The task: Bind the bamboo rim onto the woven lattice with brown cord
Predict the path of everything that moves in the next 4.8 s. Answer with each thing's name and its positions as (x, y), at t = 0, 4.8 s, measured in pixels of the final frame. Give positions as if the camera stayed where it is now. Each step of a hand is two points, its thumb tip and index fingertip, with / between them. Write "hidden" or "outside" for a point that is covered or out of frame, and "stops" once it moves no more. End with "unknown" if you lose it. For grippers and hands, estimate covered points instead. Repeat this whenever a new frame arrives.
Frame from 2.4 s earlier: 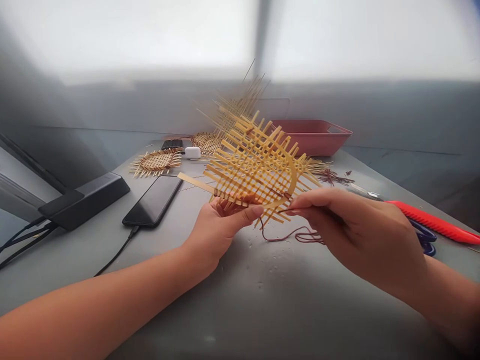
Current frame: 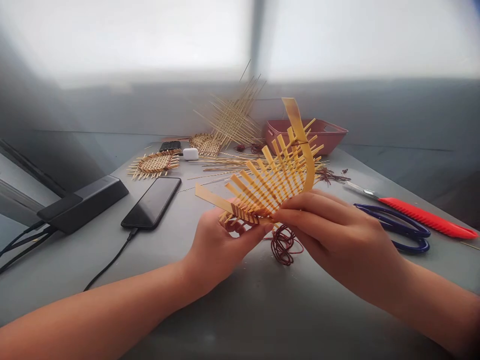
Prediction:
woven bamboo lattice with curved rim: (271, 180) (262, 181)
brown cord: (283, 244) (267, 229)
left hand: (273, 223)/(269, 219) (259, 199)/(258, 204)
right hand: (288, 216)/(273, 223) (288, 172)/(295, 185)

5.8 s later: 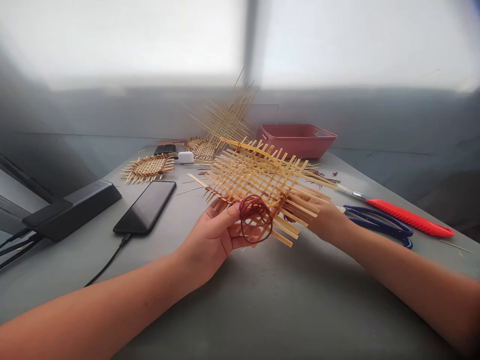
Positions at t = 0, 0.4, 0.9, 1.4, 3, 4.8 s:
woven bamboo lattice with curved rim: (255, 181) (255, 182) (254, 182) (254, 182) (253, 182) (238, 183)
brown cord: (255, 219) (252, 212) (252, 213) (251, 214) (253, 215) (286, 227)
left hand: (247, 202)/(248, 203) (250, 202)/(252, 202) (249, 202)/(252, 203) (251, 201)/(252, 205) (249, 201)/(254, 205) (239, 198)/(235, 203)
right hand: (279, 185)/(287, 200) (303, 155)/(306, 177) (306, 153)/(301, 192) (276, 185)/(283, 199) (281, 184)/(289, 194) (286, 209)/(302, 212)

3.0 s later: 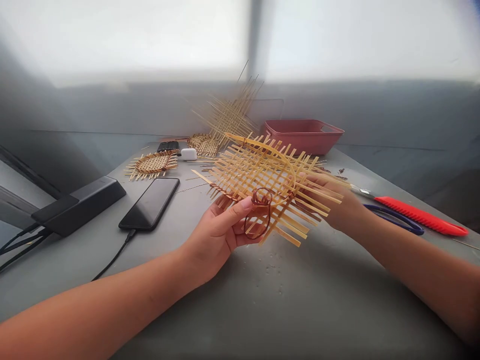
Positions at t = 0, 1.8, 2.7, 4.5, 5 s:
woven bamboo lattice with curved rim: (259, 178) (244, 179) (247, 178) (259, 180) (260, 181)
brown cord: (259, 212) (293, 224) (297, 228) hidden (294, 217)
left hand: (255, 198)/(260, 202) (245, 195)/(240, 200) (262, 199)/(252, 199) (256, 200)/(252, 205) (257, 202)/(257, 204)
right hand: (288, 181)/(296, 190) (293, 206)/(309, 209) (271, 216)/(268, 226) unknown

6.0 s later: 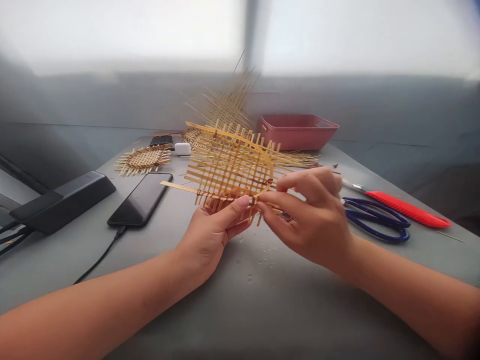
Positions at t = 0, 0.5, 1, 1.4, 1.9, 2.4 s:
woven bamboo lattice with curved rim: (231, 166) (228, 171) (228, 173) (231, 167) (232, 167) (236, 182)
brown cord: (253, 202) (250, 211) (248, 212) (250, 205) (252, 212) (295, 219)
right hand: (263, 201)/(263, 202) (256, 209)/(257, 217) (255, 221)/(255, 230) (254, 207)/(254, 216) (257, 212)/(259, 222) (303, 160)/(308, 144)

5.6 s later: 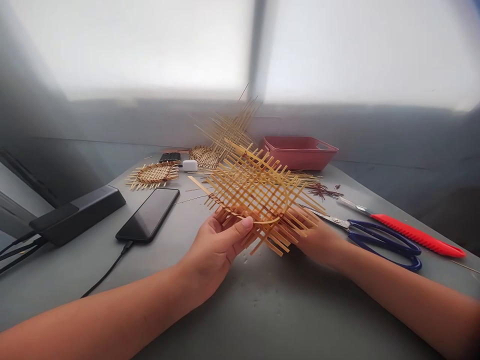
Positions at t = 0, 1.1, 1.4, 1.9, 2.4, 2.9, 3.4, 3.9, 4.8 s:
woven bamboo lattice with curved rim: (255, 195) (241, 183) (240, 180) (245, 180) (228, 185) (231, 185) (231, 186) (232, 185) (235, 188)
brown cord: (289, 238) (270, 234) (269, 241) (275, 244) (286, 236) (286, 238) (286, 238) (284, 236) (278, 239)
left hand: (255, 216)/(248, 205) (245, 203)/(235, 197) (246, 205)/(234, 197) (252, 211)/(248, 205) (237, 200)/(236, 201) (237, 201)/(235, 201) (239, 202)/(238, 201) stops
right hand: (267, 226)/(267, 231) (268, 247)/(261, 233) (275, 244)/(270, 239) (267, 223)/(277, 232) (290, 210)/(289, 212) (277, 222)/(276, 222) (283, 222)/(277, 226) (280, 217)/(275, 219) (276, 215)/(274, 220)

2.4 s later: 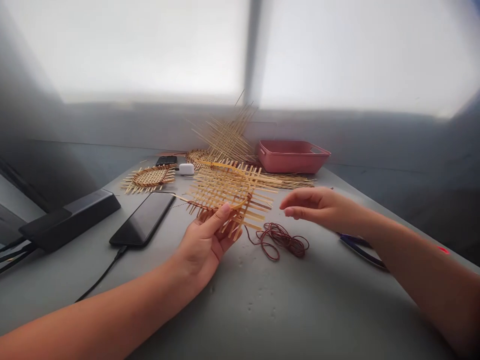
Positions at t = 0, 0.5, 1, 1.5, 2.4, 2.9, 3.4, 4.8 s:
woven bamboo lattice with curved rim: (223, 189) (226, 190) (226, 190) (227, 190) (230, 192) (230, 192) (235, 191) (244, 196)
brown cord: (281, 239) (281, 241) (281, 240) (278, 239) (272, 242) (267, 248) (269, 247) (280, 255)
left hand: (232, 204)/(231, 205) (232, 205)/(230, 205) (233, 205)/(233, 205) (235, 205)/(234, 204) (235, 205)/(235, 203) (235, 206)/(233, 206) (240, 208)/(237, 210) (250, 219)/(244, 220)
right hand: (284, 214)/(283, 215) (272, 226)/(271, 226) (277, 225)/(272, 229) (274, 221)/(269, 222) (269, 218)/(268, 223) (270, 213)/(275, 216) (271, 204)/(280, 209) (268, 207)/(278, 221)

